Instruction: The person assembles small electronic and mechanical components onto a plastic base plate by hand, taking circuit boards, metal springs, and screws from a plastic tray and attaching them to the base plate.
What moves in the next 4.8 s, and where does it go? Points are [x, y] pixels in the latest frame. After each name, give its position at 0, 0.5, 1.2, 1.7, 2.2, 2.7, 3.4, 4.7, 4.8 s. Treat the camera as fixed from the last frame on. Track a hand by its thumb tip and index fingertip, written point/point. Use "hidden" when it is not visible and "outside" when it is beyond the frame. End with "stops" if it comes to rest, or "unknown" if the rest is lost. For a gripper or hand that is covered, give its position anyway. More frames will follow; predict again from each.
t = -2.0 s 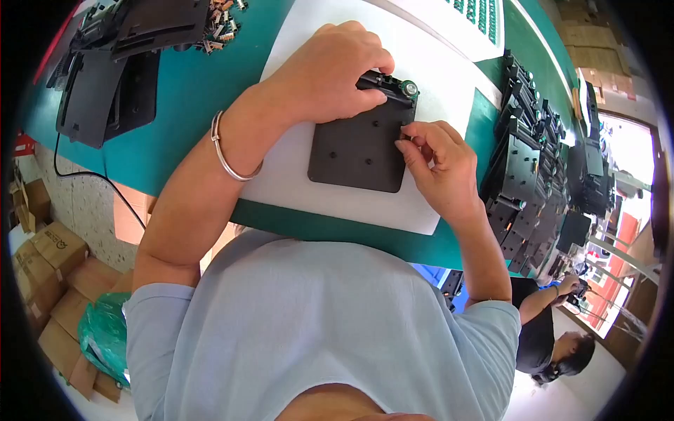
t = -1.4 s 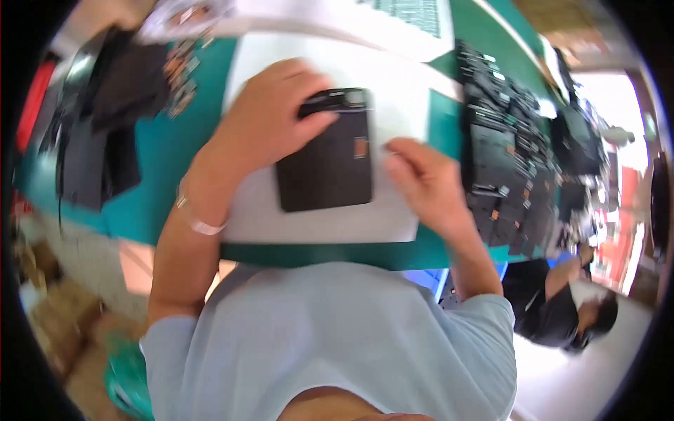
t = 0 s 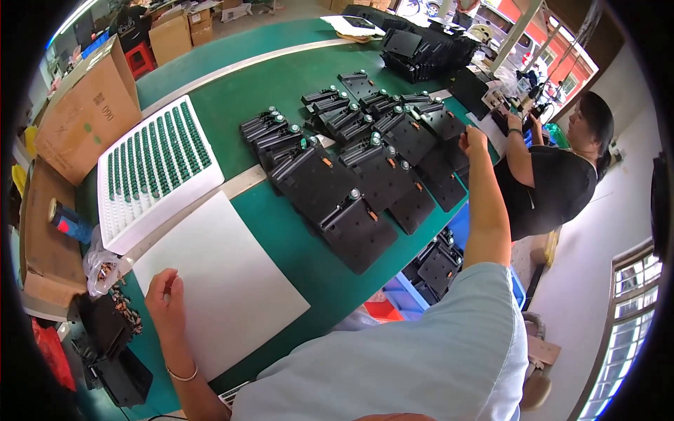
black plastic base plate: [105, 321] [105, 321] [109, 325] [97, 302] [223, 293] [232, 309] [240, 308] [230, 310] [229, 310]
left hand: [177, 279]/[173, 273] [199, 275]/[193, 269] [204, 260]/[205, 248] [207, 252]/[205, 245] [160, 259]/[169, 255] [220, 287]/[205, 274] [225, 281]/[210, 274] [212, 287]/[198, 280] [211, 287]/[198, 280]
right hand: [467, 123]/[464, 127] [431, 108]/[427, 92] [135, 337]/[97, 311] [106, 302]/[90, 289] [203, 255]/[203, 251] [150, 193]/[153, 188] [118, 176]/[119, 170] [194, 243]/[189, 235] [202, 244]/[197, 235]

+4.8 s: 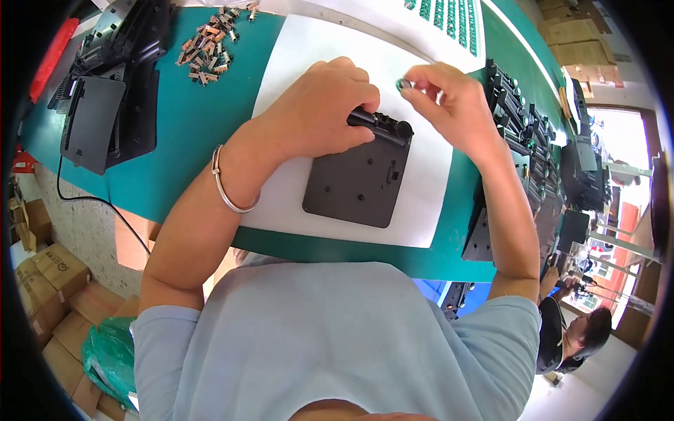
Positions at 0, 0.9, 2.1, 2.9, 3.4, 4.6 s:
black plastic base plate: [356, 174] [356, 175] [356, 173] [355, 176] [370, 176] [363, 176]
small round green circuit board: [403, 84] [403, 129] stops
right hand: [408, 94]/[409, 82] [410, 137]/[410, 123] [430, 121]/[430, 108] outside [263, 44]/[256, 26] [354, 47]/[351, 40]

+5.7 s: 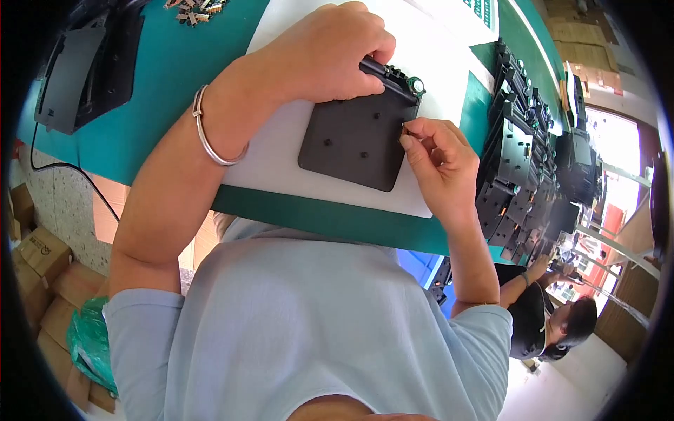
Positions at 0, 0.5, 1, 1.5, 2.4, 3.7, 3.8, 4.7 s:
black plastic base plate: [356, 134] [357, 134] [355, 133] [356, 132] [404, 93] hidden hidden hidden
small round green circuit board: [416, 86] [416, 86] [416, 86] [416, 86] [438, 30] hidden hidden hidden
small copper-colored connector: [404, 129] [402, 131] [401, 131] [399, 132] [440, 90] hidden hidden hidden
left hand: [377, 84]/[372, 63] [374, 82]/[371, 59] [377, 81]/[378, 56] [374, 87]/[371, 62] [376, 36]/[383, 2] [342, 44]/[347, 35] [361, 50]/[366, 40] [393, 71]/[389, 64]
right hand: [405, 140]/[408, 128] [405, 138]/[407, 125] [403, 149]/[413, 125] [399, 144]/[405, 127] [449, 146]/[437, 133] [534, 239]/[535, 239] [536, 247]/[537, 248] unknown

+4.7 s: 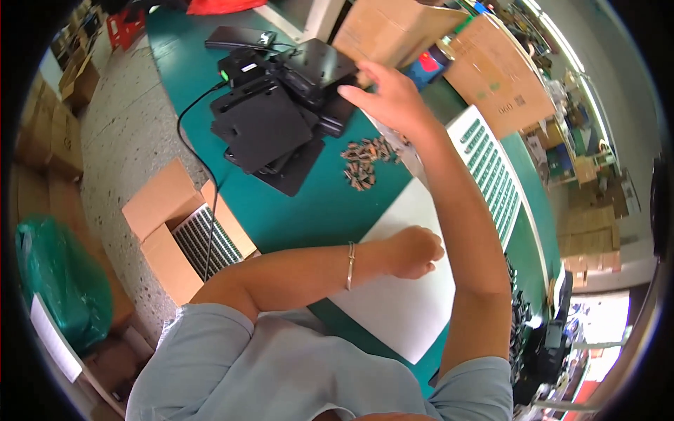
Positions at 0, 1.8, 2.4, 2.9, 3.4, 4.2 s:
black plastic base plate: [264, 126] [436, 196] [403, 286] [407, 293] [403, 287] [397, 287]
left hand: [428, 267]/[428, 261] [441, 218]/[451, 218] [417, 265]/[424, 248] [416, 270]/[423, 257] [419, 267]/[424, 256] [412, 265]/[423, 252]
right hand: [348, 94]/[362, 71] [478, 227]/[465, 213] [421, 314]/[430, 297] [473, 170]/[472, 164] [467, 147]/[469, 143] [463, 245]/[461, 237]

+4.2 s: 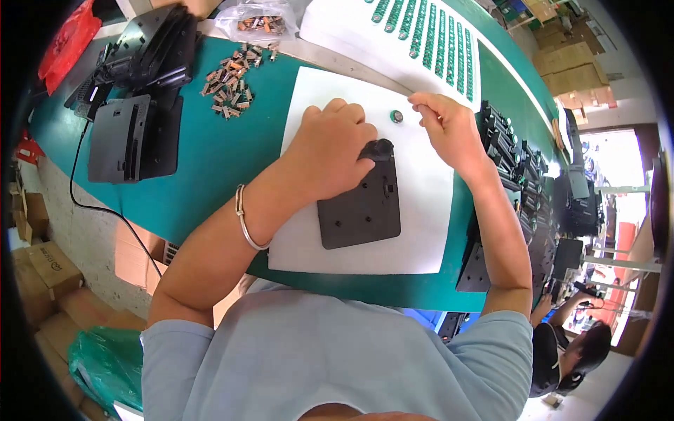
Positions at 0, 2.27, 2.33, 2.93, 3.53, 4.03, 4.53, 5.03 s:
small round green circuit board: [396, 116] [381, 152] stops
small copper-colored connector: hidden hidden hidden hidden hidden [281, 56] [273, 49] [404, 123]
right hand: [419, 111]/[411, 102] [391, 151]/[387, 145] [391, 153]/[387, 146] [389, 154]/[387, 147] [394, 76]/[392, 76] [286, 64]/[284, 55] [279, 48]/[283, 43] [408, 114]/[407, 124]

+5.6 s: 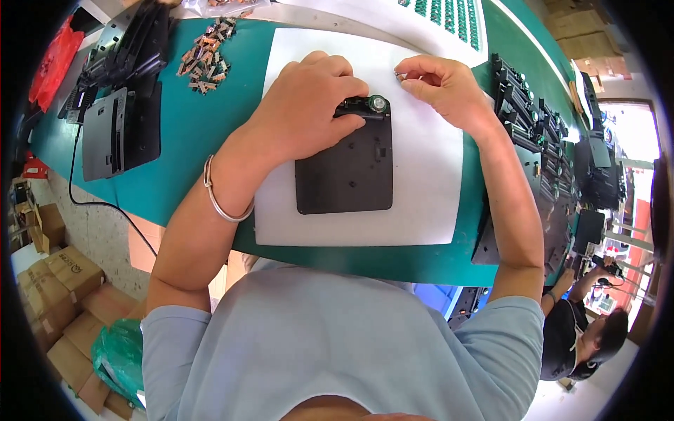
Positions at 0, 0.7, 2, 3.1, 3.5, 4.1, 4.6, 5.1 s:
black plastic base plate: [343, 160] [345, 160] [345, 160] [348, 160] [349, 159] [347, 157] [344, 152] [351, 147]
small round green circuit board: [378, 103] [378, 103] [378, 103] [378, 103] [378, 103] [378, 103] [373, 91] [360, 72]
small copper-colored connector: [401, 77] [404, 77] [389, 148] [386, 150] [389, 146] [386, 146] [380, 140] [383, 115]
left hand: [349, 119]/[358, 94] [353, 119]/[359, 93] [353, 115]/[359, 92] [355, 115]/[359, 90] [356, 114]/[360, 90] [354, 115]/[358, 92] [349, 109]/[351, 84] [338, 91]/[330, 75]
right hand: [405, 80]/[397, 69] [414, 71]/[402, 63] [397, 151]/[390, 138] [393, 160]/[391, 149] [395, 153]/[392, 138] [397, 157]/[396, 136] [413, 165]/[415, 148] [411, 183]/[400, 194]

